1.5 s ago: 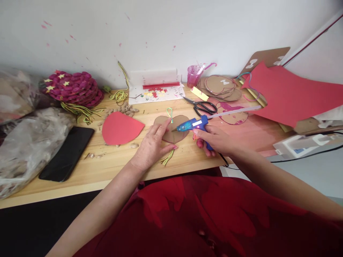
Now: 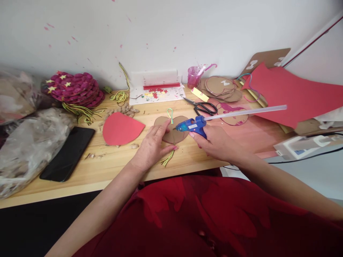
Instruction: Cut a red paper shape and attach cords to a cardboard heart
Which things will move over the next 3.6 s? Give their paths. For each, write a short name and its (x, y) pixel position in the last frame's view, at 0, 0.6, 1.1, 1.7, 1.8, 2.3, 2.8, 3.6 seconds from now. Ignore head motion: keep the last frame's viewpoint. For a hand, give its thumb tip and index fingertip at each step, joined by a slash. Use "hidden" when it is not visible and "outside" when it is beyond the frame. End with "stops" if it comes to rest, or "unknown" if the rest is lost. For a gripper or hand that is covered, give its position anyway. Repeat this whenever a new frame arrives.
blue hot glue gun: (194, 126) (193, 125) (197, 126) (198, 122) (197, 124) (197, 123) (198, 122) (200, 120)
right hand: (191, 133)/(198, 140) (190, 133)/(194, 135) (193, 131)/(195, 139) (194, 125)/(196, 133) (193, 127)/(195, 135) (194, 126)/(196, 133) stops

